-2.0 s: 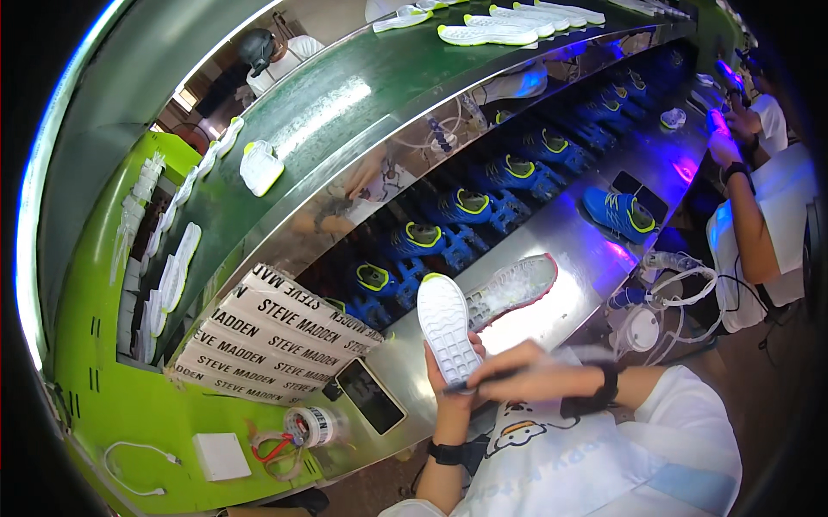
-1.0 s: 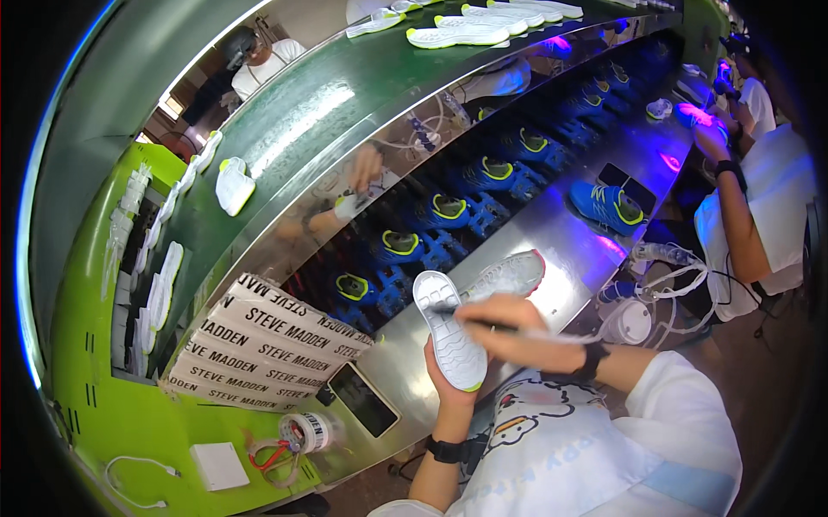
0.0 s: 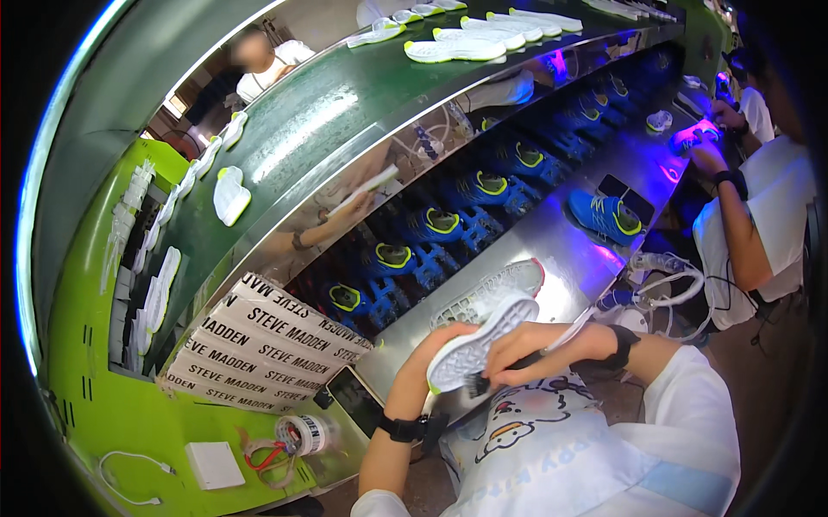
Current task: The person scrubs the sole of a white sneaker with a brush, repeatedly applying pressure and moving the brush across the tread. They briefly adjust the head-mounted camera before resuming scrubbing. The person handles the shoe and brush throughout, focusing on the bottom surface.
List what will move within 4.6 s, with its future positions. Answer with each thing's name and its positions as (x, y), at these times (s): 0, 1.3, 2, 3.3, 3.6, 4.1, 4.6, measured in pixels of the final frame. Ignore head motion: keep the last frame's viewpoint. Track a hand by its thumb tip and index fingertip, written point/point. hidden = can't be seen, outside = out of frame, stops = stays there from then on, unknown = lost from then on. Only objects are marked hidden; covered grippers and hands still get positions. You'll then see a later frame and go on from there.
black brush with tube: (505, 370) (536, 293) (482, 385) (491, 331) (504, 368) (530, 364) (549, 312)
white sole with lime tip: (481, 343) (156, 304) stops
white sole with lime tip: (230, 195) (248, 208) (449, 331) (441, 334) (447, 325) (497, 329) (458, 293)
left hand: (470, 323)/(482, 330) (236, 236)/(231, 224) (430, 350)/(453, 327) (421, 333)/(442, 301) (424, 319)/(461, 295) (490, 307)/(505, 311) (437, 277)/(468, 264)
right hand: (502, 375)/(497, 380) (546, 306)/(536, 288) (485, 385)/(473, 377) (482, 361)/(470, 351) (504, 373)/(499, 380) (531, 374)/(523, 374) (569, 300)/(561, 316)

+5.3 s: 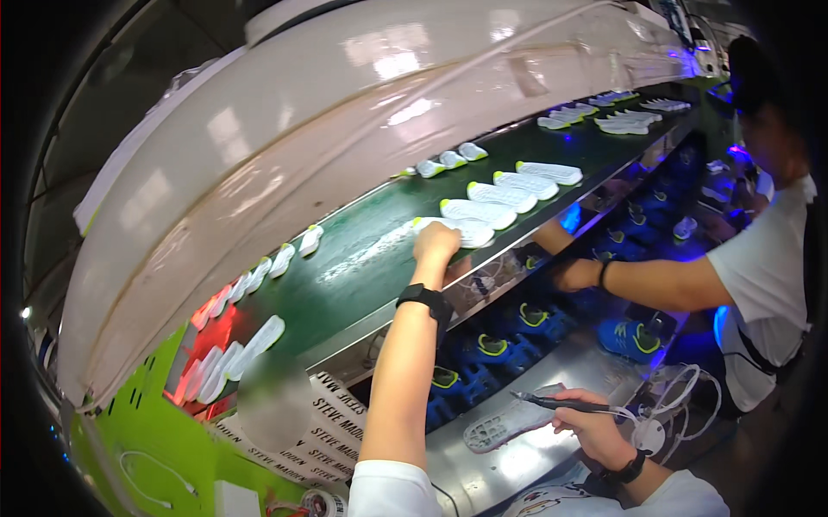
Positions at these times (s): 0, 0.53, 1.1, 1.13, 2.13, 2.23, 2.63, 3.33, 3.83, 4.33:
black brush with tube: (561, 403) (510, 466) (508, 458) (509, 462) (517, 468) (522, 437) (539, 458) (561, 450) (562, 416) (569, 401)
white sole with lime tip: (455, 231) (479, 436) (479, 436) (482, 434) (500, 435) (494, 435) (500, 432) (518, 447) (407, 377) (272, 335)
white sole with lime tip: (479, 213) (479, 213) (479, 213) (479, 213) (479, 213) (479, 213) (479, 213) (479, 213) (479, 213) (454, 228)
left hand: (463, 226)/(452, 243) (451, 441)/(476, 430) (459, 444)/(487, 431) (459, 442)/(487, 430) (483, 435)/(512, 419) (476, 435)/(500, 417) (481, 427)/(511, 414) (520, 428)/(531, 428) (393, 375)/(428, 354) (455, 226)/(437, 235)
right hand: (564, 412)/(560, 397) (521, 474)/(508, 471) (511, 480)/(497, 472) (512, 472)/(498, 464) (515, 476)/(507, 465) (518, 452)/(512, 446) (527, 464)/(524, 473) (551, 463)/(544, 463) (577, 404)/(564, 419) (570, 413)/(568, 395)

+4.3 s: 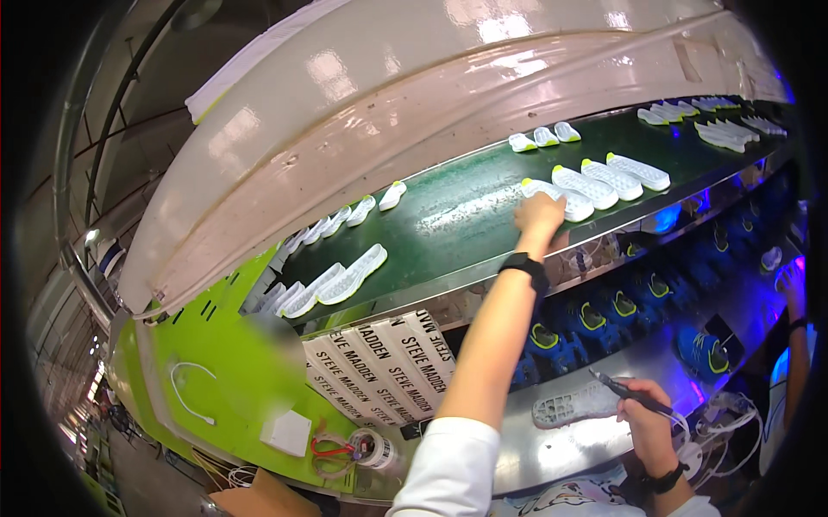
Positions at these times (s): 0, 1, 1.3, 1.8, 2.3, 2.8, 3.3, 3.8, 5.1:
black brush with tube: (630, 393) (562, 449) (566, 461) (612, 433) (581, 420) (594, 448) (634, 436) (673, 384) (596, 452)
white sole with lime tip: (558, 199) (547, 421) (560, 419) (566, 423) (560, 409) (590, 405) (604, 415) (445, 252) (445, 252)
white sole with lime tip: (585, 187) (585, 187) (585, 187) (585, 187) (585, 187) (585, 187) (585, 187) (585, 187) (576, 408)
left hand: (559, 199)/(540, 204) (525, 425)/(552, 416) (534, 410)/(563, 413) (545, 397)/(573, 413) (540, 410)/(565, 393) (563, 399)/(598, 401) (601, 404)/(604, 417) (511, 252)/(534, 244) (554, 416)/(579, 403)
right hand: (627, 405)/(630, 386) (561, 459)/(554, 450) (566, 472)/(554, 463) (610, 444)/(601, 437) (579, 428)/(575, 417) (591, 458)/(585, 461) (632, 440)/(625, 441) (685, 376)/(672, 383) (593, 459)/(587, 449)

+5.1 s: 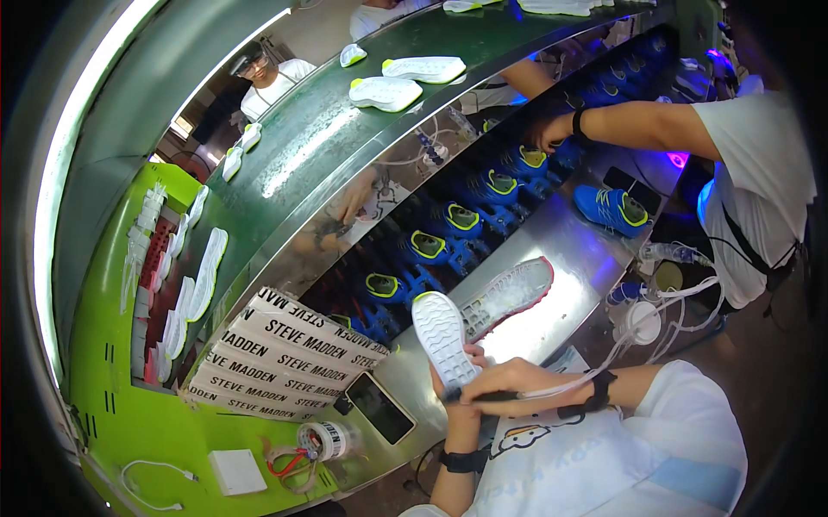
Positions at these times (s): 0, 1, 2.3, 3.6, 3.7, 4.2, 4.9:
black brush with tube: (481, 394) (500, 322) (558, 352) (514, 324) (516, 329) (515, 381) (528, 341)
white sole with lime tip: (445, 344) (471, 340) (506, 340) (221, 233) stops
white sole with lime tip: (386, 93) (386, 93) (386, 93) (487, 347) (490, 348) (473, 332) (493, 328)
left hand: (429, 357)/(449, 334) (451, 349)/(470, 320) (501, 321)/(513, 328) (452, 353)/(480, 335) (456, 356)/(481, 337) (446, 343)/(473, 324) (463, 335)/(492, 307)
right hand: (482, 403)/(470, 394) (498, 334)/(489, 321) (555, 363)/(549, 364) (516, 353)/(505, 338) (515, 357)/(504, 342) (523, 390)/(504, 386) (537, 356)/(523, 344)

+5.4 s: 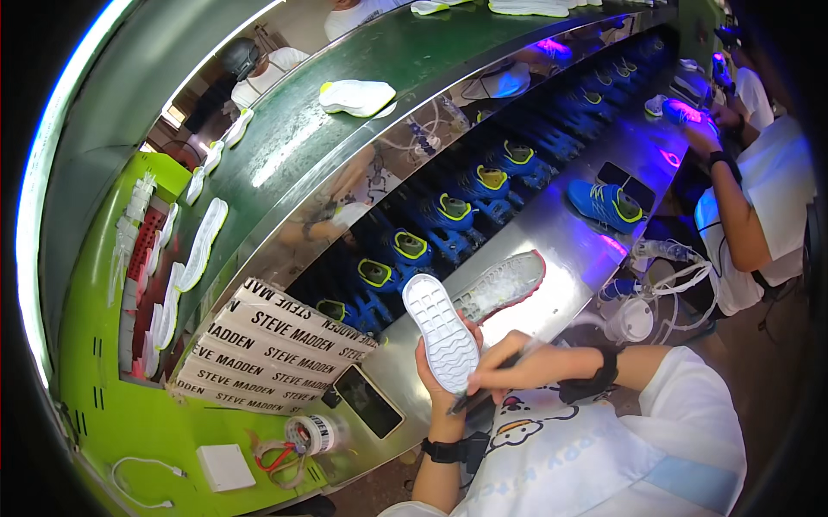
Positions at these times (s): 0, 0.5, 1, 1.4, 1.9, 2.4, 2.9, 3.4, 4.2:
black brush with tube: (485, 381) (513, 363) (553, 308) (555, 281) (570, 277) (490, 372) (506, 361) (539, 315) (535, 351)
white sole with lime tip: (441, 333) (484, 332) (474, 338) (212, 227) stops
white sole with lime tip: (357, 98) (357, 98) (357, 98) (357, 98) (345, 115) (470, 339) (484, 330) (489, 326) (482, 318)
left hand: (418, 338)/(447, 308) (466, 318)/(490, 315) (468, 317)/(488, 315) (293, 185)/(317, 167) (325, 136)/(324, 128) (445, 352)/(468, 333) (454, 325)/(480, 317) (447, 320)/(480, 309) (451, 315)/(492, 297)
right hand: (479, 374)/(471, 379) (504, 381)/(499, 382) (549, 315)/(539, 318) (570, 275)/(554, 279) (576, 294)/(567, 275) (496, 365)/(485, 354) (507, 377)/(488, 374) (540, 341)/(524, 333) (521, 358)/(521, 369)

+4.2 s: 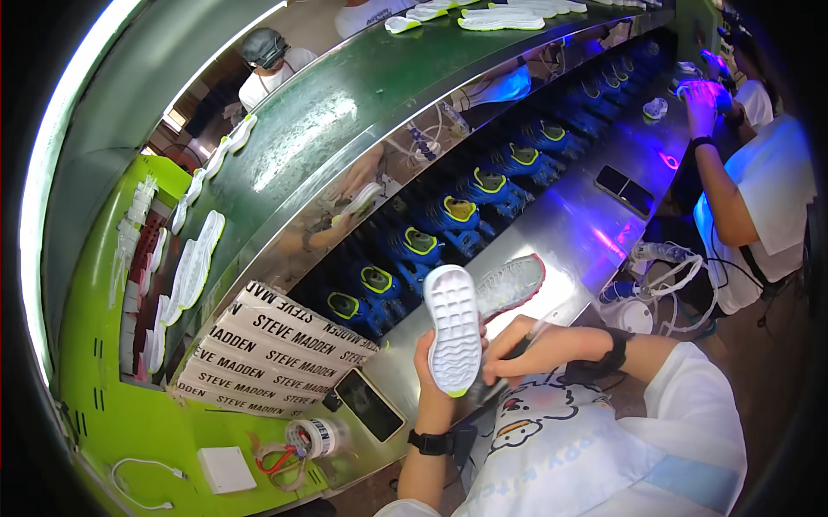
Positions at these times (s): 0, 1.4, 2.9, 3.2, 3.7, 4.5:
black brush with tube: (505, 359) (592, 289) hidden hidden hidden hidden
white sole with lime tip: (453, 330) (217, 181) stops
white sole with lime tip: (501, 23) (501, 23) (462, 34) hidden hidden hidden
left hand: (425, 328)/(466, 309) (193, 484)/(198, 409) (493, 46)/(481, 32) (491, 23)/(478, 10) (644, 54)/(633, 30) (644, 233)/(642, 216)
right hand: (490, 366)/(492, 377) (637, 259)/(605, 275) (564, 292)/(545, 273) (584, 269)/(568, 250) (596, 289)/(585, 270) (549, 323)/(539, 313)

